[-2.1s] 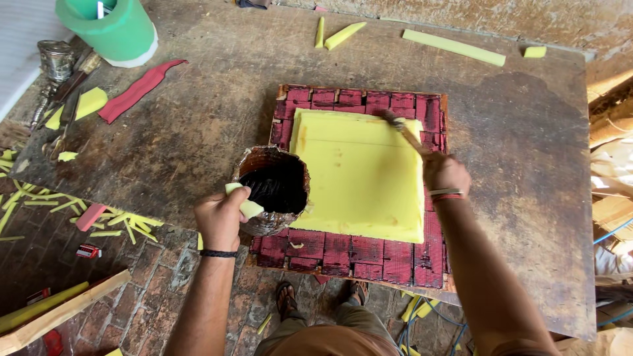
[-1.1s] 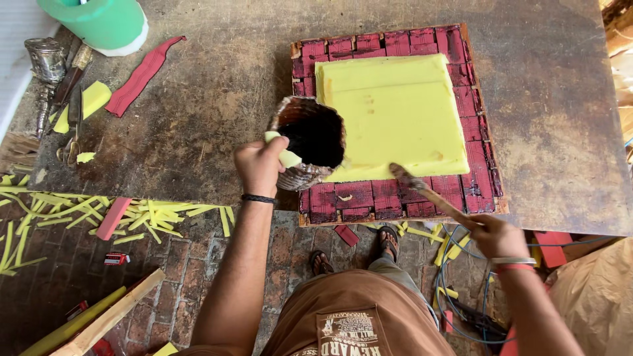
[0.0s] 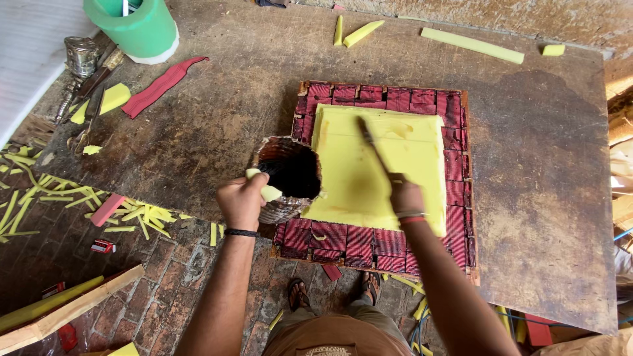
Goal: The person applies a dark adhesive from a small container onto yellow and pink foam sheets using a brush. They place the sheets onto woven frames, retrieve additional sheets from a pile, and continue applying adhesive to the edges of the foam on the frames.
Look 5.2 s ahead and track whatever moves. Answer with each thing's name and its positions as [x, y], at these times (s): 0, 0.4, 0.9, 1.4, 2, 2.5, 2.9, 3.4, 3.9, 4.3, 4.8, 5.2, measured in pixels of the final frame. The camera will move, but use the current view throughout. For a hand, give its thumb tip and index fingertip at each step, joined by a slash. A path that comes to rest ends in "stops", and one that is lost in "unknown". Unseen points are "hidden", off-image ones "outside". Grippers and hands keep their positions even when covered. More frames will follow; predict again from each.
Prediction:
crusty glue can: [287, 178] [296, 181] [299, 180] [289, 183] [301, 187] [310, 187] [299, 188] [282, 181] [272, 188] [269, 186] [282, 181] [281, 174]
wooden-handled glue brush: [378, 155] [390, 184] [403, 203] [390, 226] [451, 222] [441, 216] [355, 172] [353, 203] [353, 218] [350, 211] [364, 177] [300, 166]
left hand: [261, 176]/[262, 182] [271, 175]/[272, 185] [276, 172]/[275, 182] [262, 178]/[262, 188] [276, 181]/[275, 191] [286, 181]/[283, 194] [273, 183]/[273, 189] [253, 180]/[254, 188] [245, 185]/[247, 192] [241, 185]/[242, 191] [253, 181]/[254, 187] [247, 180]/[246, 183]
right hand: [395, 172]/[392, 167] [419, 211]/[420, 211] [413, 243]/[418, 243] [423, 260]/[420, 254] [461, 271]/[462, 263] [444, 260]/[452, 255] [381, 203]/[379, 193] [375, 238]/[381, 239] [376, 253]/[371, 259] [372, 245]/[370, 255] [416, 214]/[414, 196] [321, 171]/[306, 142]

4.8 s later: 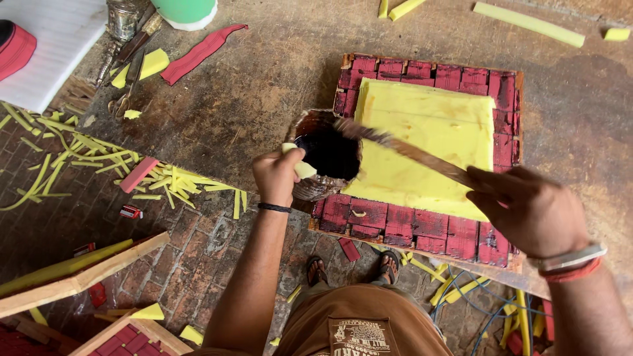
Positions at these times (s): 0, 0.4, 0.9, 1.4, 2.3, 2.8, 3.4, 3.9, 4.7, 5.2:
crusty glue can: [325, 154] [323, 148] [256, 132] [185, 113] [173, 113] [173, 113] [173, 113] [173, 113] hidden hidden
wooden-handled glue brush: [415, 154] [349, 139] [273, 96] [195, 84] [177, 75] [177, 75] [177, 75] [177, 75] hidden hidden
woven wooden frame with yellow foam pad: [422, 150] [422, 150] [422, 150] [422, 150] [422, 150] [427, 151] [312, 101] [291, 105] hidden hidden
left hand: [298, 152]/[299, 158] [292, 151]/[290, 154] [222, 139]/[220, 149] [164, 118]/[166, 133] [303, 234]/[315, 244] [313, 228]/[321, 230] [251, 198]/[255, 190] [220, 241]/[222, 233] outside outside
right hand: [472, 193]/[470, 175] [392, 141]/[383, 109] [404, 161]/[404, 152] [335, 173]/[341, 163] [505, 308]/[536, 303] [509, 268]/[547, 244] [400, 205]/[432, 186] [322, 204]/[323, 187] outside outside

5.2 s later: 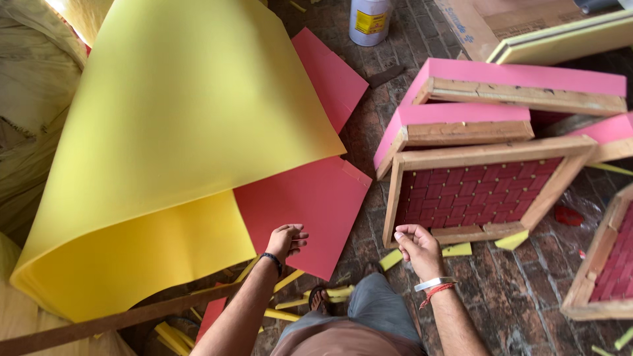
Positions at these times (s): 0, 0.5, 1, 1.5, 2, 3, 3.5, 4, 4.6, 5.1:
large folded yellow foam sheets: [178, 148] [178, 148] [207, 141] [211, 121] [179, 109] [259, 62] [322, 18] [306, 24] [285, 68] [286, 29]
thick pink foam slab: [328, 79] [328, 79] [328, 79] [328, 79] [328, 79] [328, 79] [328, 79] [328, 79] [208, 96] [200, 66]
left hand: [294, 229]/[300, 227] [274, 178]/[270, 183] [163, 191]/[154, 224] [214, 171]/[217, 173] [151, 201]/[73, 207] [227, 216]/[197, 209] [350, 104]/[328, 58] [253, 156]/[248, 158] [193, 117]/[180, 123] [198, 106]/[173, 109]
right hand: [399, 235]/[398, 232] [352, 136]/[351, 137] [328, 149]/[328, 151] [209, 150]/[220, 166] [155, 21]/[156, 13] [223, 13]/outside unknown

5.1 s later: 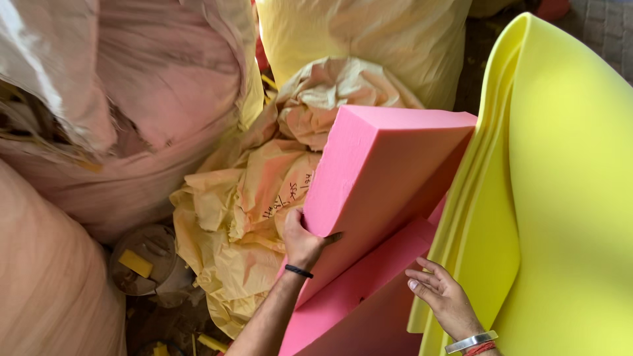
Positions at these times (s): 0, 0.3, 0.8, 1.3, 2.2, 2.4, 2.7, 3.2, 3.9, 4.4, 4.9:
large folded yellow foam sheets: [539, 208] [603, 215] [479, 266] hidden hidden hidden hidden hidden hidden hidden hidden
thick pink foam slab: [376, 183] [471, 204] hidden hidden hidden hidden hidden hidden hidden hidden outside
left hand: [341, 228]/[309, 213] [317, 208]/[245, 184] unknown
right hand: [414, 280]/[420, 262] [418, 274]/[413, 251] [238, 319]/[248, 299] outside unknown

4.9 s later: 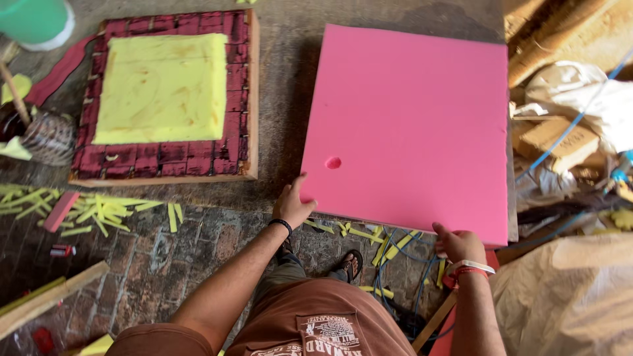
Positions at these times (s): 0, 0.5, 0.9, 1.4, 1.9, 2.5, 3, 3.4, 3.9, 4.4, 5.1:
crusty glue can: [36, 133] [36, 133] [36, 133] [37, 123] [64, 84] [320, 154] [333, 121] [340, 97] [341, 101] [357, 98] [352, 109]
wooden-handled glue brush: [14, 93] [14, 93] [14, 93] [14, 93] [107, 47] [345, 154] [415, 142] [414, 99] [388, 79] [436, 88] [505, 101]
left hand: [314, 201]/[304, 172] [188, 163]/[193, 162] [8, 143]/[50, 148] [28, 131]/[42, 140] [52, 105]/[67, 119] [291, 146]/[287, 167] [313, 116]/[306, 137] [320, 99]/[316, 118] [320, 106]/[317, 125] [335, 103]/[334, 119] [332, 114]/[328, 131]
right hand: [435, 222]/[438, 234] [281, 138]/[287, 155] [126, 151]/[136, 154] [117, 156]/[125, 155] [112, 116]/[112, 110] [373, 161]/[378, 154] [457, 162]/[455, 165] [421, 130]/[421, 130] [415, 108]/[415, 106] [467, 117]/[465, 116] [513, 127]/[516, 127]

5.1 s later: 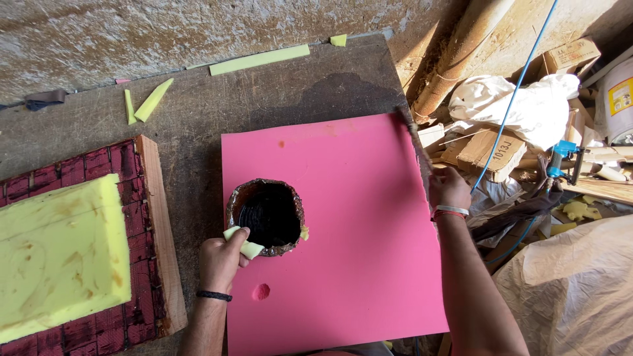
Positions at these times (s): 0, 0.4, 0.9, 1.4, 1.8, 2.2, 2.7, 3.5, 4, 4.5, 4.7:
crusty glue can: [265, 218] [252, 231] [235, 236] [241, 237] [238, 237] [238, 239] [243, 240] [248, 245] [238, 252] [219, 276] [222, 268]
wooden-handled glue brush: [419, 149] [422, 146] [285, 154] [258, 148] [262, 150] [399, 141] [292, 156] [433, 138] [356, 144] [262, 166] [264, 174]
left hand: [245, 231]/[246, 250] [230, 248]/[232, 267] [215, 255]/[223, 269] [221, 253]/[230, 277] [221, 251]/[227, 274] [219, 257]/[227, 277] [221, 255]/[226, 275] [228, 260]/[232, 282] [215, 272]/[224, 288] [194, 300]/[208, 320] [196, 288]/[209, 308]
right hand: [435, 175]/[438, 173] [438, 175]/[442, 173] [312, 174]/[313, 173] [293, 161]/[289, 161] [289, 165]/[283, 161] [412, 173]/[413, 169] [332, 176]/[326, 168] [440, 167]/[446, 163] [382, 166]/[390, 150] [288, 148]/[288, 150] [293, 164]/[296, 166]

